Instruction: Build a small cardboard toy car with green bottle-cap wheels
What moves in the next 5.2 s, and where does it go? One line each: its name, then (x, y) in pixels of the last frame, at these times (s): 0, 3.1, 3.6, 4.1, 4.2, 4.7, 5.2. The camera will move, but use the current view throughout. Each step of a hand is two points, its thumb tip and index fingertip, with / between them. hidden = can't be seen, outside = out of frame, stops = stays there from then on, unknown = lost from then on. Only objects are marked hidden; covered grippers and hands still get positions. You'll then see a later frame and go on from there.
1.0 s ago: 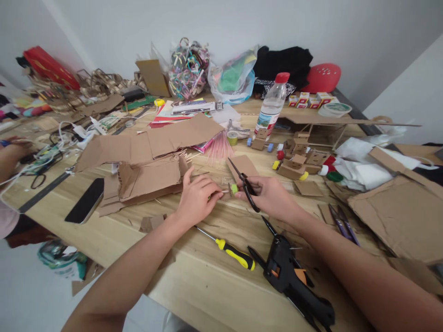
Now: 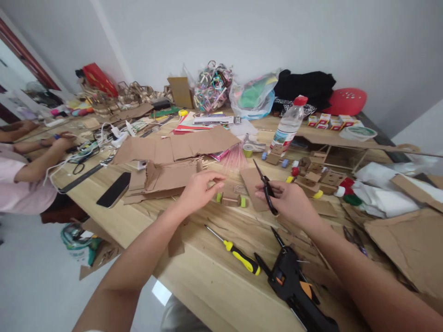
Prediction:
rectangular cardboard piece: (255, 188) (255, 188) (256, 189) (244, 164) (230, 172) (222, 164) (229, 169)
black scissors: (267, 188) (267, 173) (268, 172) (292, 132) (279, 139) (263, 141) (264, 151)
right hand: (250, 191)/(250, 191) (257, 178)/(259, 172) (254, 173)/(257, 168) (253, 158)/(275, 151) (242, 165)/(269, 156) (231, 162)/(257, 153) (236, 172)/(258, 162)

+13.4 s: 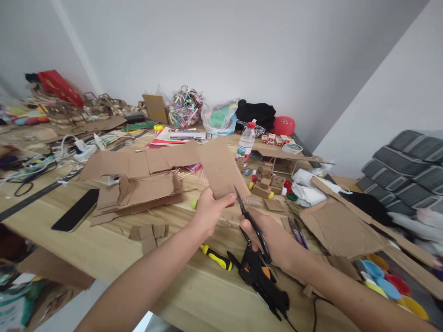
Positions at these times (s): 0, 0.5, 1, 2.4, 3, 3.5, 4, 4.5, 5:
rectangular cardboard piece: (221, 170) (228, 169) (239, 176) (237, 185) (240, 193) (227, 187) (231, 192) stops
black scissors: (251, 223) (252, 222) (258, 225) (271, 227) (271, 243) (261, 243) (255, 231) stops
left hand: (243, 195)/(231, 190) (246, 198)/(237, 190) (257, 204)/(247, 197) (234, 181)/(224, 198) (236, 190)/(225, 208) (220, 184)/(208, 201) (226, 186)/(218, 204) (228, 188)/(219, 206) (226, 187)/(222, 205)
right hand: (233, 218)/(244, 232) (232, 217)/(244, 232) (240, 217)/(252, 236) (268, 210)/(265, 244) (266, 233)/(271, 261) (256, 226)/(258, 260) (247, 218)/(252, 248) (245, 214)/(249, 245) (236, 220)/(247, 241)

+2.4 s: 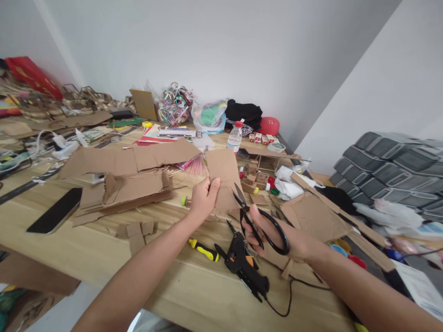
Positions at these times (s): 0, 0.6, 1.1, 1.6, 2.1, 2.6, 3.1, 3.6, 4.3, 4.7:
rectangular cardboard piece: (224, 181) (227, 188) (215, 183) (218, 188) (219, 188) (220, 189) (219, 187) (221, 189) (218, 189) (208, 188)
black scissors: (253, 218) (253, 233) (244, 233) (239, 223) (238, 221) (238, 222) (236, 222) (241, 225) (240, 227) (242, 243)
left hand: (221, 178)/(212, 193) (222, 186)/(213, 203) (208, 180)/(197, 197) (214, 182)/(206, 199) (215, 184)/(207, 201) (214, 183)/(210, 200) (215, 182)/(207, 200) (220, 182)/(215, 197) (219, 177)/(209, 198) (207, 176)/(201, 192)
right hand: (249, 202)/(248, 234) (248, 223)/(253, 249) (239, 217)/(242, 249) (231, 211)/(237, 239) (230, 207)/(234, 237) (222, 213)/(232, 232) (218, 213)/(227, 228) (226, 211)/(235, 236) (216, 220)/(230, 229) (237, 222)/(243, 255)

